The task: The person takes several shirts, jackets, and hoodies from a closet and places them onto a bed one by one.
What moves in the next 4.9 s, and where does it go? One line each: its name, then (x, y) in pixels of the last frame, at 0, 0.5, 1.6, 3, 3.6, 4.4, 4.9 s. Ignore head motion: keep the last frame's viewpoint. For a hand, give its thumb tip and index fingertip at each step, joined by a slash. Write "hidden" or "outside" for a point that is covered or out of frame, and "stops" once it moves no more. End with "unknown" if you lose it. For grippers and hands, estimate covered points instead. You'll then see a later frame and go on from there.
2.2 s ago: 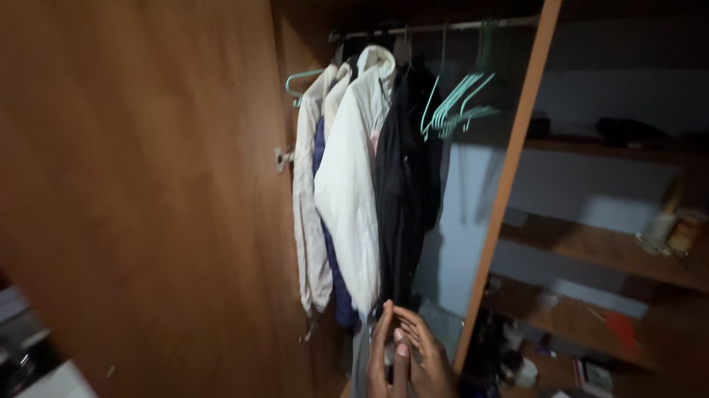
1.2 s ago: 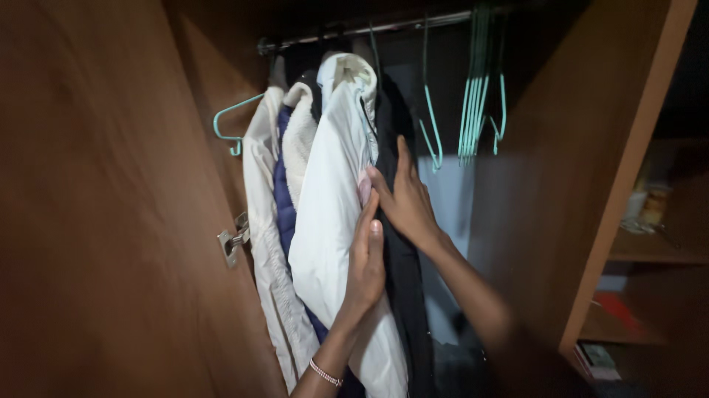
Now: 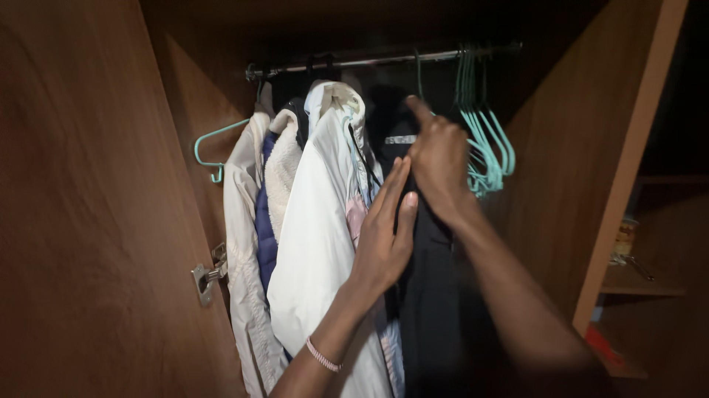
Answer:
black button-up jacket: (430, 287) (422, 299) (414, 311) (415, 277) (401, 341) outside outside
white hooded jacket with blue lining: (316, 243) (316, 243) (316, 243) (349, 267) (353, 334) (347, 302) outside
left hand: (412, 195)/(406, 162) (409, 195)/(402, 166) (330, 178)/(323, 131) (349, 92)/(344, 100) (352, 223)/(358, 214) (341, 362)/(331, 332) outside
right hand: (424, 130)/(414, 102) (400, 165)/(401, 141) (406, 161)/(391, 132) (384, 106)/(396, 83) (358, 219)/(354, 207) (344, 356)/(336, 318) outside

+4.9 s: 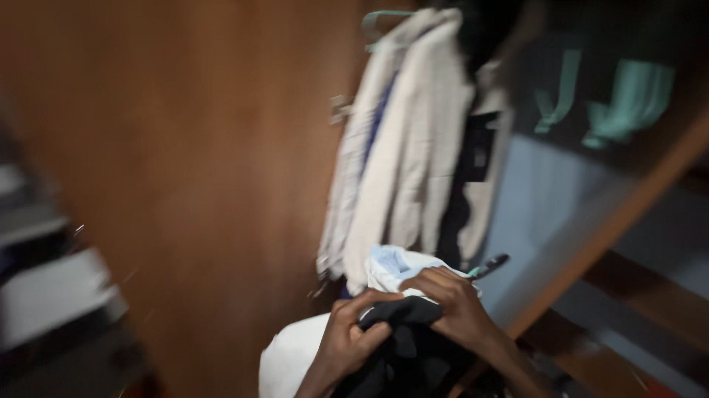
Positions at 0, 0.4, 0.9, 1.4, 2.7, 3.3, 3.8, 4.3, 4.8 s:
black button-up jacket: (404, 359) outside outside hidden hidden hidden hidden hidden hidden
white hooded jacket with blue lining: (393, 276) (267, 385) outside hidden hidden hidden hidden hidden hidden
left hand: (382, 328)/(398, 300) outside outside unknown
right hand: (407, 314)/(404, 284) outside outside unknown

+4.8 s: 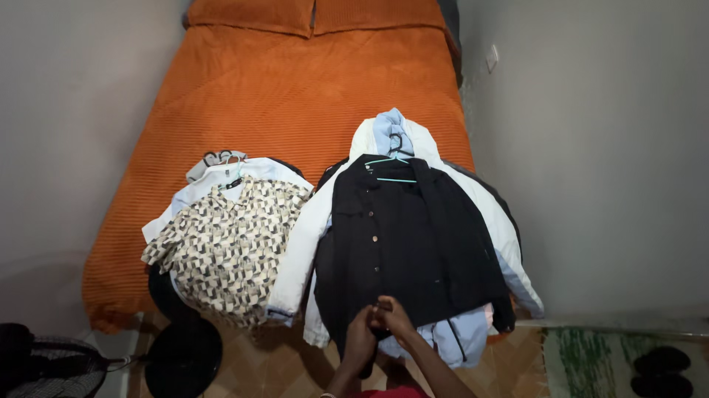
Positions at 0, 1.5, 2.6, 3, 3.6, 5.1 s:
left hand: (374, 321)/(381, 317) outside unknown
right hand: (376, 310)/(379, 301) outside unknown

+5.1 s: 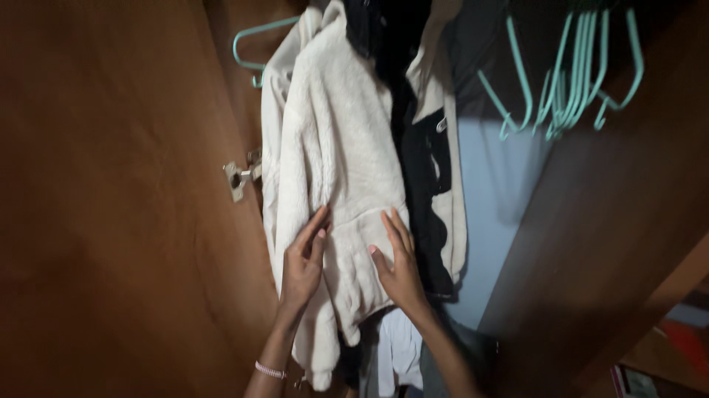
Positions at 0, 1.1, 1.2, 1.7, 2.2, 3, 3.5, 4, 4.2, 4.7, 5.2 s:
cream fleece hoodie with black pocket: (354, 188) (403, 227) (414, 231) (427, 206) (439, 231) (406, 311) (344, 377) outside outside hidden hidden
left hand: (324, 229)/(324, 206) (430, 108)/(417, 70) (434, 103)/(426, 81) (472, 58)/(477, 23) (463, 285)/(439, 227) (381, 318)/(377, 293) outside outside outside unknown
right hand: (371, 244)/(385, 210) (420, 37)/(421, 2) (426, 39)/(422, 5) (466, 8)/outside (470, 180)/(459, 172) (397, 339)/(398, 326) outside outside outside unknown

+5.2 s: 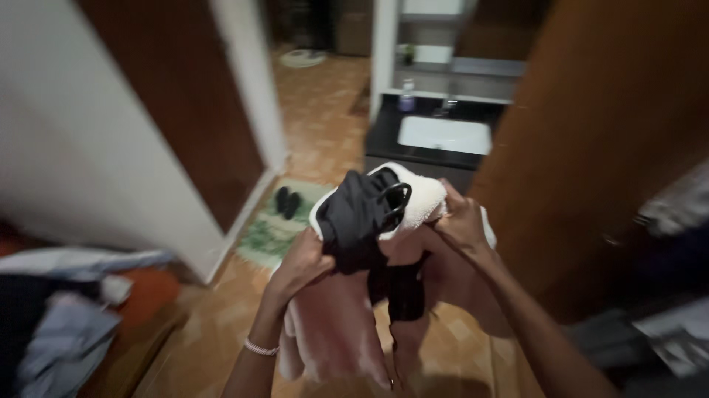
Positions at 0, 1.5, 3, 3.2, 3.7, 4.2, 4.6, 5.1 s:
cream fleece hoodie with black pocket: (371, 276) (137, 385) outside outside outside outside hidden hidden
left hand: (330, 255)/(343, 218) (125, 368)/(80, 354) (48, 380)/(40, 375) (47, 361)/(51, 358) (99, 301)/(116, 308) (246, 262)/(267, 269) (374, 283)/(392, 292) (482, 307)/(493, 323)
right hand: (423, 211)/(427, 184) (139, 342)/(119, 322) (36, 372)/(13, 370) (31, 357)/(20, 356) (113, 290)/(112, 298) (268, 258)/(269, 255) (398, 310)/(399, 294) (498, 336)/(497, 320)

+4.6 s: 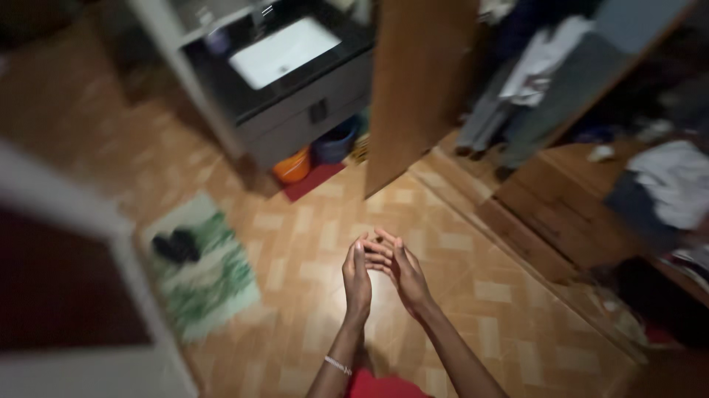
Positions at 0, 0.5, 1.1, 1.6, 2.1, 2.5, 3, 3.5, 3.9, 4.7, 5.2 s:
navy puffer jacket: (515, 33) (515, 33) (515, 33) (515, 33) (515, 33) outside outside outside outside outside outside
left hand: (357, 244)/(370, 234) (427, 175)/(436, 178) (505, 59)/(501, 51) outside outside outside outside outside outside outside outside
right hand: (401, 239)/(379, 229) (457, 181)/(440, 174) (526, 58)/(514, 55) outside outside outside outside outside outside outside outside

